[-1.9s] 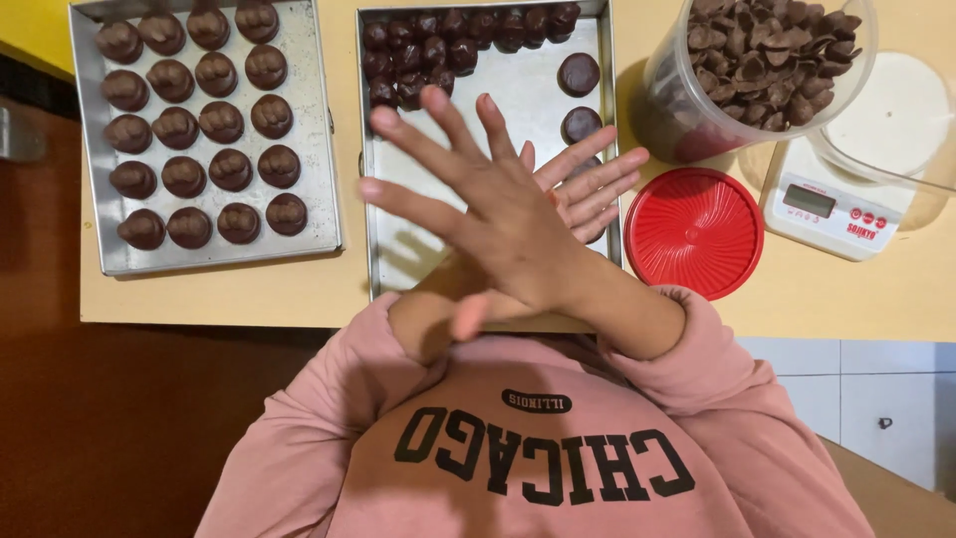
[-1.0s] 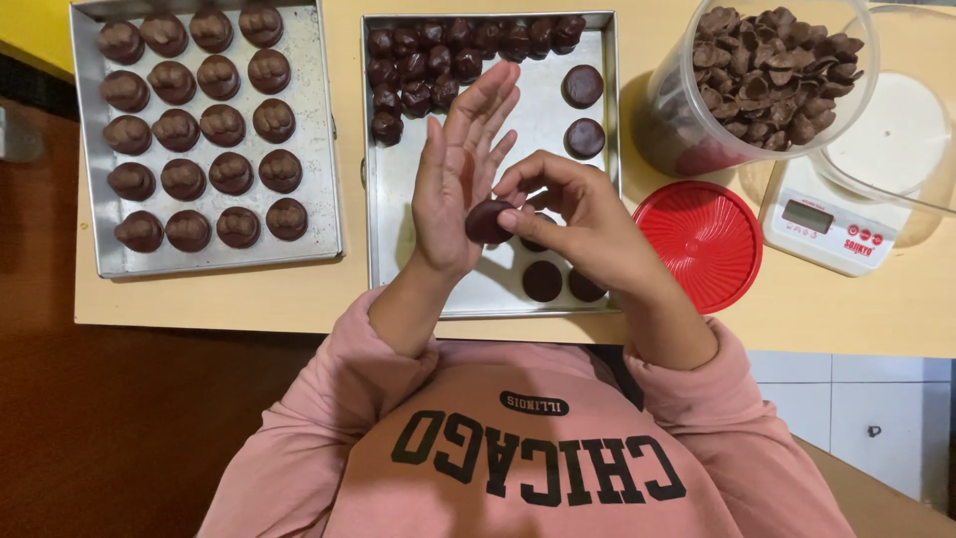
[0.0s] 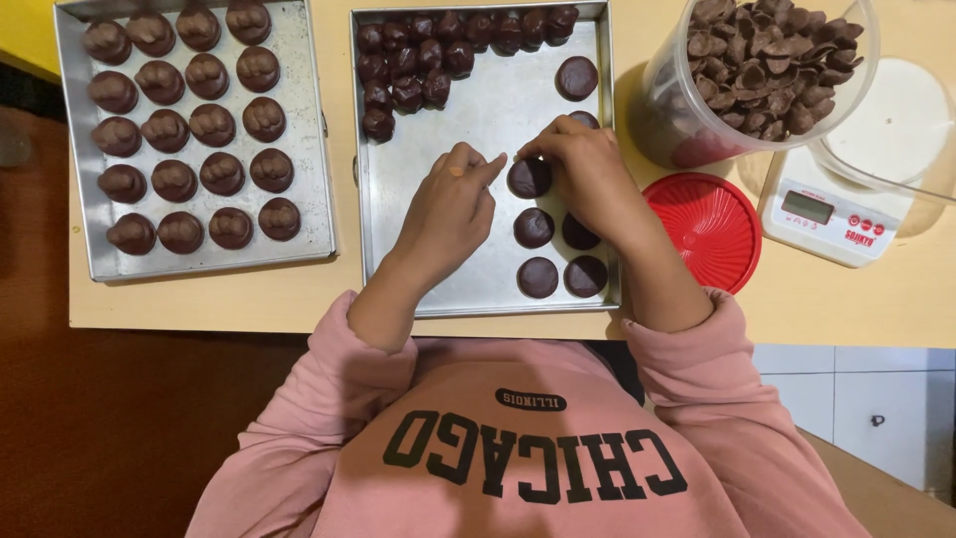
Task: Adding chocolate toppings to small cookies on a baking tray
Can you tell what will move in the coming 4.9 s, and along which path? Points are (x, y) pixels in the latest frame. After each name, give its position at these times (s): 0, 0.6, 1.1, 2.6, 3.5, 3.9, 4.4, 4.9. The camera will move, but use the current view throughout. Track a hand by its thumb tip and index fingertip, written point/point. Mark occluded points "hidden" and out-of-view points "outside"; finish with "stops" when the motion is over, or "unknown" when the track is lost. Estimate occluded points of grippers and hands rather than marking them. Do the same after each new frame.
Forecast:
left hand: (477, 187)/(499, 163) (480, 198)/(505, 170) (476, 195)/(503, 168) (482, 187)/(499, 175) (484, 189)/(504, 180) (486, 192)/(506, 184) (481, 190)/(503, 181) (478, 189)/(500, 178)
right hand: (549, 154)/(522, 160) (553, 161)/(524, 164) (549, 140)/(532, 132) (532, 174)/(532, 173) (523, 171)/(524, 167) (524, 186)/(524, 168) (527, 192)/(521, 170) (530, 191)/(527, 172)

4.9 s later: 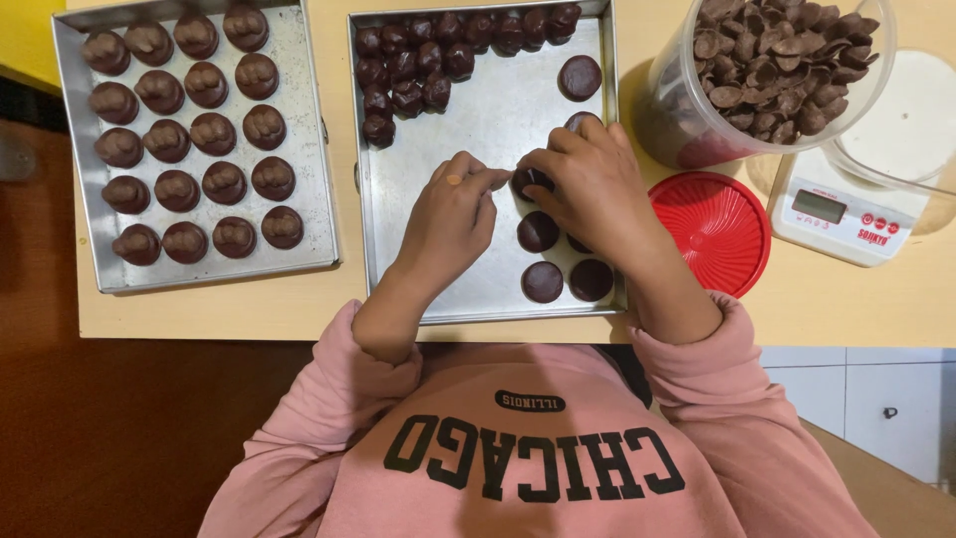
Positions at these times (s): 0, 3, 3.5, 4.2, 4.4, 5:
handful of chocolate cereal flakes: hidden hidden (493, 142) (499, 177) (499, 175) (511, 182)
right hand: (534, 193)/(530, 173) (715, 113)/(735, 40) (722, 103)/(727, 71) (732, 104)/(737, 39) (718, 101)/(738, 76) (781, 60)/(792, 34)

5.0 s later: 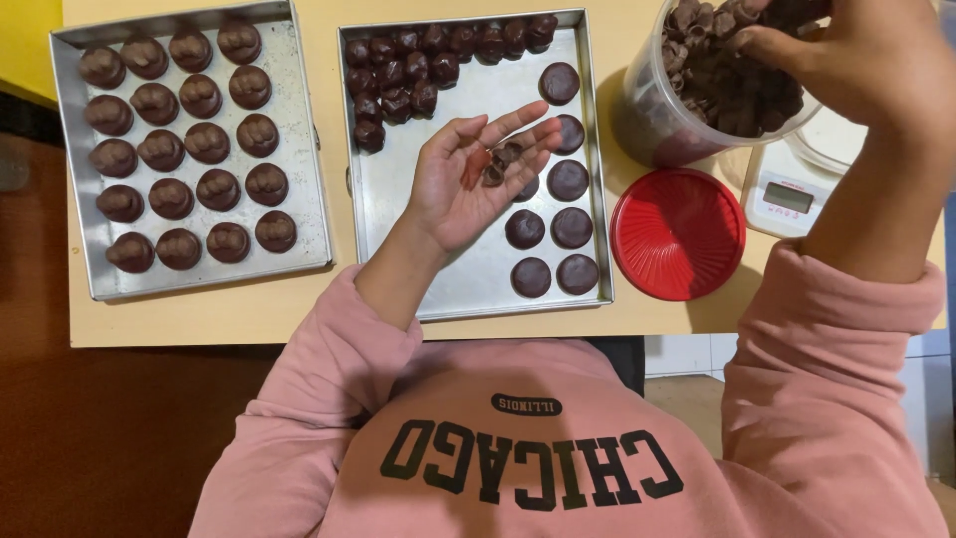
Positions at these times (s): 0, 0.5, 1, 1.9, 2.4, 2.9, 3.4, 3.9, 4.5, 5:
handful of chocolate cereal flakes: (500, 161) (501, 164) (503, 166) (505, 169) (481, 182) (465, 187) (432, 198) (438, 204) stops
chocolate cereal flake: hidden hidden hidden hidden hidden (500, 164) (555, 149) (516, 170) stops
left hand: (486, 121)/(543, 111) (488, 121)/(544, 115) (490, 124)/(546, 119) (495, 129)/(551, 123) (490, 137)/(490, 159) (470, 143)/(495, 145) (449, 164)/(436, 187) (450, 163)/(444, 189) (450, 164)/(445, 188) (460, 165)/(452, 191)
right hand: (748, 42)/(756, 17) (756, 19)/outside (734, 123)/(705, 81) (746, 55)/(763, 28) (513, 187)/(488, 169) (499, 158)/(493, 151) (558, 151)/(554, 137) (520, 176)/(511, 161) (517, 188)/(505, 165) (525, 187)/(510, 162)

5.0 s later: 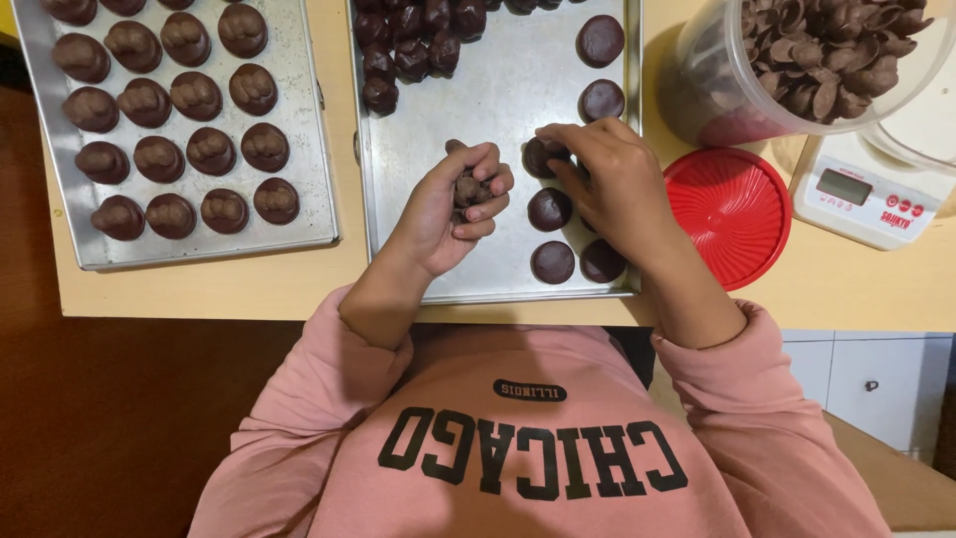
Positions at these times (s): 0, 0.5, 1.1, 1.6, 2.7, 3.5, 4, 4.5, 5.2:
handful of chocolate cereal flakes: (469, 190) (503, 230) (498, 217) (489, 206) (482, 201) (491, 199) (498, 212) (490, 207) (486, 205)
chocolate cereal flake: hidden hidden (531, 182) (579, 136) (561, 151) hidden hidden hidden (552, 156)
chocolate cereal flake: hidden hidden hidden hidden hidden hidden (532, 178) (518, 167) (599, 156)
left hand: (490, 142)/(479, 171) (536, 206)/(520, 220) (528, 181)/(515, 199) (510, 158)/(495, 189) (500, 156)/(492, 181) (505, 157)/(512, 185) (522, 165)/(527, 196) (511, 165)/(519, 190) (505, 164)/(508, 188)
right hand: (558, 166)/(544, 138) (517, 183)/(505, 176) (528, 185)/(522, 170) (578, 154)/(575, 113) (566, 168)/(556, 125) (513, 195)/(513, 187) (537, 172)/(529, 175) (524, 168)/(514, 153) (604, 169)/(607, 148)

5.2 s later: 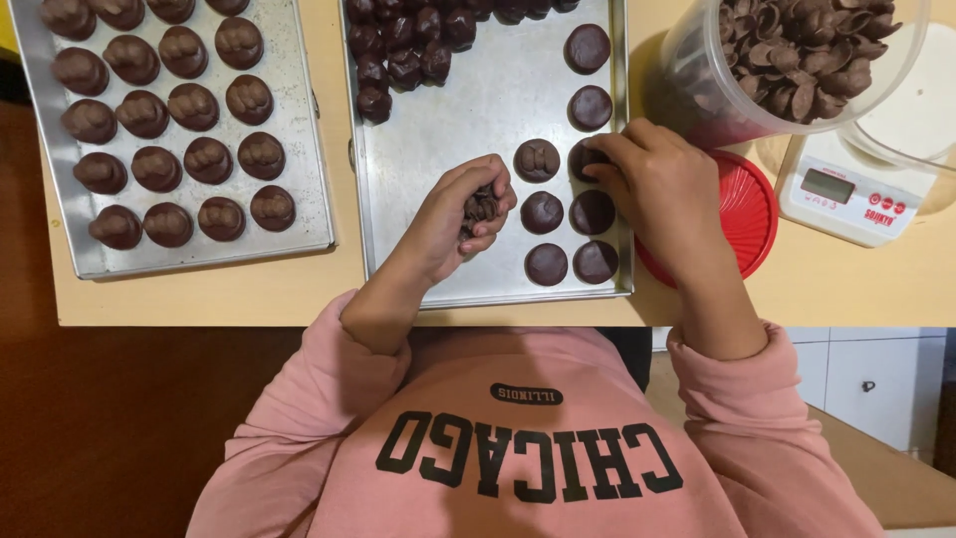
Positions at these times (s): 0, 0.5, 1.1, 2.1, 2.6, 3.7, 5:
chocolate cereal flake: hidden hidden hidden (514, 180) (515, 175) (598, 154) (595, 155)
left hand: (497, 167)/(501, 190) (496, 167)/(500, 192) (497, 167)/(500, 190) (505, 163)/(517, 193) (507, 162)/(513, 187) (502, 164)/(531, 173) (484, 153)/(529, 187)
right hand: (594, 171)/(596, 150) (593, 172)/(592, 151) (588, 162)/(593, 160) (514, 182)/(510, 179) (513, 182)/(515, 156) (604, 167)/(598, 144) (502, 195)/(495, 188)

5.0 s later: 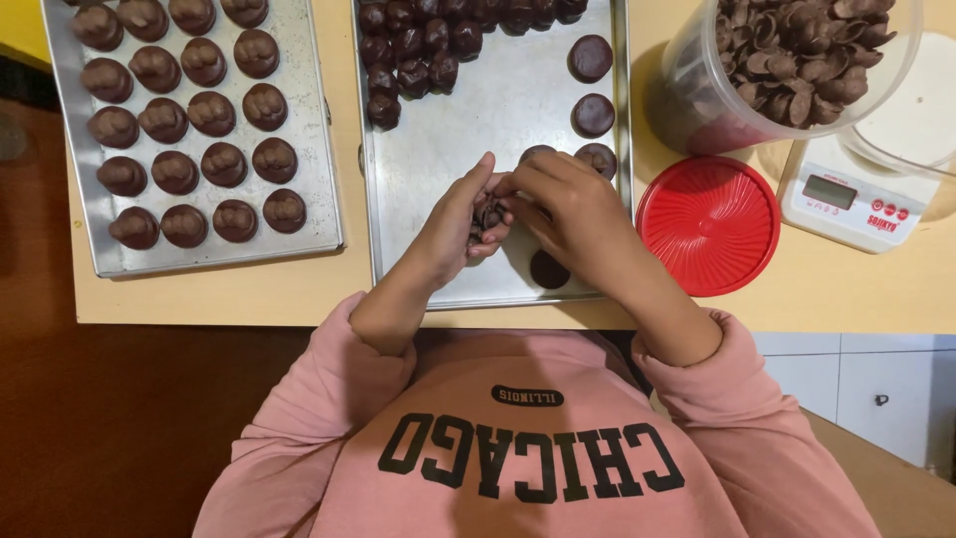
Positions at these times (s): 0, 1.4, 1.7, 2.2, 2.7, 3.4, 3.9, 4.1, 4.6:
handful of chocolate cereal flakes: (487, 214) (477, 191) (477, 191) (476, 191) (476, 191) (493, 206) stops
chocolate cereal flake: hidden (611, 140) (615, 160) (607, 162) stops
left hand: (489, 159)/(533, 193) (518, 179)/(533, 177) (517, 178)/(535, 178) (514, 175)/(536, 177) (514, 176)/(536, 178) (501, 159)/(540, 167) (498, 163)/(528, 171) (495, 162)/(524, 177) (500, 169)/(523, 183)
right hand: (506, 200)/(500, 193) (603, 159)/(606, 137) (622, 176)/(620, 154) (620, 176)/(614, 154) (618, 177)/(615, 156) (555, 188)/(553, 156) (510, 202)/(511, 200) (519, 181)/(515, 177) (522, 186)/(517, 184)

